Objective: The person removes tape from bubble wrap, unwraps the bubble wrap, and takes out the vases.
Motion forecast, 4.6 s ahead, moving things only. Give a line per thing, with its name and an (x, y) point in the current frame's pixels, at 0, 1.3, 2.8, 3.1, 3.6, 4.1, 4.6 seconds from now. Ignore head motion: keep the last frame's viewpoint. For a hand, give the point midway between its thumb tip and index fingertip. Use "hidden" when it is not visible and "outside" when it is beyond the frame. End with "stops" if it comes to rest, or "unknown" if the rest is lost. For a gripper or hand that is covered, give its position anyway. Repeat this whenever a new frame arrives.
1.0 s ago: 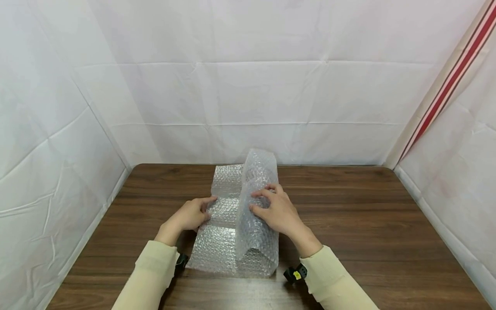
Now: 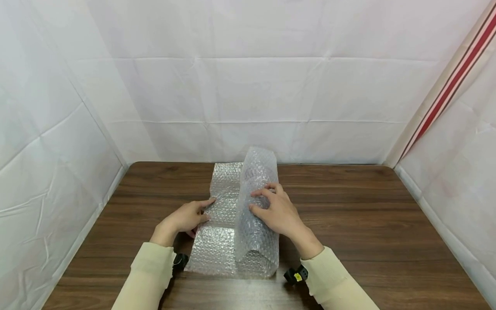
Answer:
right hand: (252, 199) (248, 201) (249, 201) (250, 198) (252, 194) (257, 191) (262, 191)

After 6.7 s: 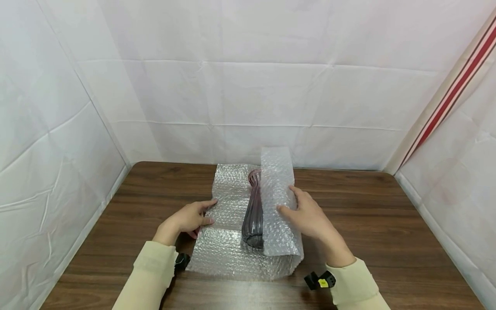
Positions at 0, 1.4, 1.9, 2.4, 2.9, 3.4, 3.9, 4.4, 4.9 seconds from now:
clear bubble wrap sheet: (250, 219) (256, 221) (259, 220) (260, 220) (261, 221) stops

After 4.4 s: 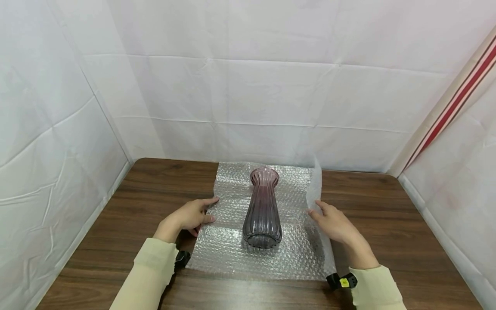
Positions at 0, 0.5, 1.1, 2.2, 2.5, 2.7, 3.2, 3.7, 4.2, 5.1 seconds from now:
right hand: (313, 203) (315, 204) (320, 206) (327, 211) (331, 208) (335, 202) (338, 202) (339, 204) stops

